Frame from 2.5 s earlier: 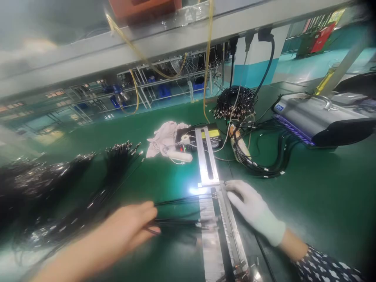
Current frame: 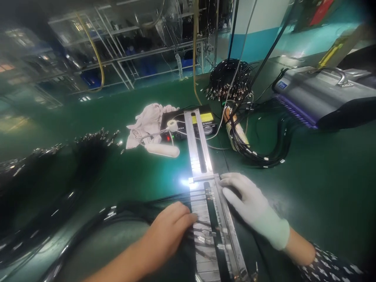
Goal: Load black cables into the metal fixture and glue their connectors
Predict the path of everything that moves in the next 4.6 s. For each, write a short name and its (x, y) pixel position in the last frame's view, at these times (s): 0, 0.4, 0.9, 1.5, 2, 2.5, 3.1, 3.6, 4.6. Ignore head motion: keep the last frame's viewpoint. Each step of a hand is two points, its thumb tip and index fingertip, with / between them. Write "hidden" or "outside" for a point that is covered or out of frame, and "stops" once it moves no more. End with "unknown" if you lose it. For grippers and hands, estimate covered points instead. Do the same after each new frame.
black cable with connector: (153, 218) (154, 205) (156, 203) (153, 212) (153, 212) hidden hidden hidden hidden
black cable with connector: hidden hidden hidden (140, 235) (156, 228) (149, 223) (154, 212) (155, 210) (152, 221)
left hand: (187, 222)/(197, 223) (182, 210)/(193, 207) (183, 213)/(196, 206) (176, 254)/(177, 266) (197, 231)/(199, 237) (182, 226)/(191, 223) (184, 214)/(198, 210) (184, 219)/(198, 211) (196, 217)/(206, 198)
right hand: (226, 188)/(220, 188) (226, 188)/(221, 188) (226, 188)/(221, 189) (234, 203)/(228, 201) (233, 203)/(228, 203) (234, 204)/(228, 202) (233, 203)/(227, 202) (234, 203)/(227, 203) (232, 206)/(226, 204)

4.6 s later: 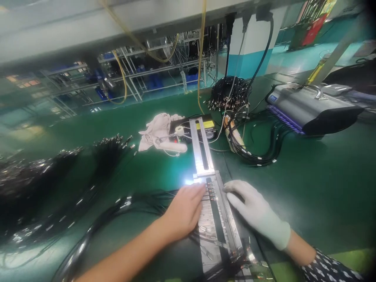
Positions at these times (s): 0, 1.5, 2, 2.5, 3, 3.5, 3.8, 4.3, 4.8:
black cable with connector: hidden (147, 211) (158, 206) (160, 201) (162, 202) (157, 206) (164, 205) stops
left hand: (199, 204)/(208, 189) (179, 218)/(182, 225) (190, 206)/(198, 205) (194, 205)/(201, 202) (194, 206)/(200, 203) (189, 216)/(199, 211) (200, 244)/(199, 249) (193, 240)/(196, 250) (171, 226)/(178, 220)
right hand: (230, 193)/(225, 194) (231, 193)/(225, 194) (230, 192)/(226, 194) (231, 191)/(225, 192) (231, 191)/(225, 193) (231, 193)/(225, 194) (231, 192)/(226, 192) (206, 235)/(209, 236) (211, 225)/(212, 228)

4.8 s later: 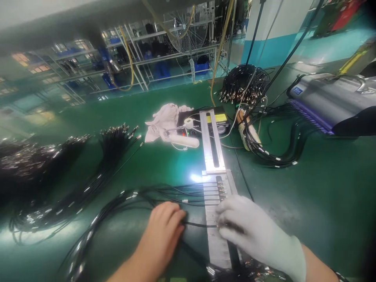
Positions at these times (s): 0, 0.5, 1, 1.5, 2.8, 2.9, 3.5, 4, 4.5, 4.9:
black cable with connector: (167, 218) (169, 210) stops
black cable with connector: hidden hidden hidden hidden (166, 227) (163, 219) (175, 220) (183, 229) (183, 227) (184, 221)
left hand: (178, 223)/(185, 218) (197, 215)/(209, 210) (205, 213)/(213, 206) (195, 212)/(209, 208) (194, 247)/(190, 256) (193, 236)/(195, 241) (207, 236)/(205, 242) (224, 248)/(227, 251) (225, 244)/(228, 248) (181, 222)/(188, 218)
right hand: (222, 227)/(223, 231) (245, 189)/(241, 193) (247, 190)/(243, 192) (246, 190)/(242, 193) outside outside (244, 229)/(236, 231) (237, 246)/(242, 254) (237, 245)/(242, 258) (241, 238)/(248, 249)

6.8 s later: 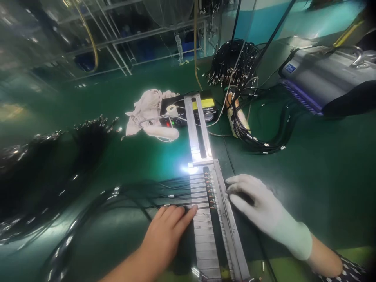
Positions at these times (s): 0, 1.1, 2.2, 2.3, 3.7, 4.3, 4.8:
slotted metal fixture: (214, 216) (214, 216) (214, 216) (214, 216) (216, 219) (214, 203) (215, 207)
black cable with connector: (148, 218) (157, 223) (161, 209) (161, 209) (162, 207) (166, 194) (166, 194)
left hand: (177, 220)/(195, 209) (157, 226)/(164, 223) (195, 224)/(206, 215) (194, 224)/(206, 215) (201, 220)/(213, 212) (204, 221)/(208, 207) unknown
right hand: (232, 194)/(231, 199) (232, 195)/(231, 200) (234, 194)/(231, 198) (234, 194)/(232, 198) (221, 194)/(214, 187) (219, 176)/(216, 172) (221, 174)/(217, 171)

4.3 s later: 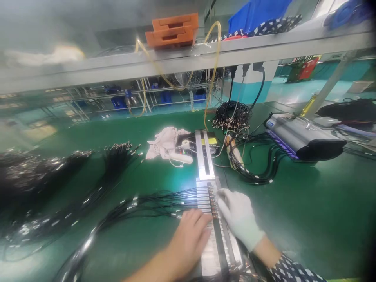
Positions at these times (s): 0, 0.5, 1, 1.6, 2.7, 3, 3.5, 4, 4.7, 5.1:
bunch of black cables: (226, 276) (197, 281) outside (138, 265) (124, 258) stops
black cable with connector: hidden hidden hidden hidden hidden hidden hidden (144, 252) (163, 230) (168, 226)
right hand: (220, 198)/(218, 195) (222, 195)/(220, 195) (224, 196)/(220, 197) (224, 196)/(220, 198) (230, 196)/(227, 197) (230, 197)/(226, 197) (226, 204)/(222, 198) (228, 217)/(223, 206) (229, 213)/(225, 207) (230, 212)/(225, 206)

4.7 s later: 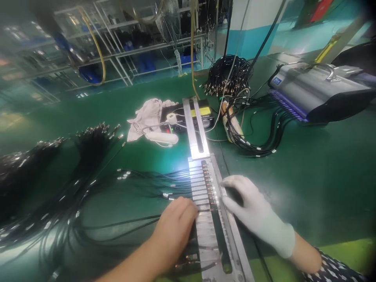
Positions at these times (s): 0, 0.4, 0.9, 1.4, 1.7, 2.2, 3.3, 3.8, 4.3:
black cable with connector: hidden hidden hidden hidden (146, 251) (151, 234) (168, 215) (168, 215) (155, 228)
left hand: (193, 214)/(197, 218) (198, 219)/(202, 218) (196, 217)/(206, 213) (188, 228)/(202, 218) (182, 248)/(186, 251) (189, 227)/(194, 225) (201, 216)/(207, 212) (201, 217)/(208, 213) (189, 225)/(204, 214)

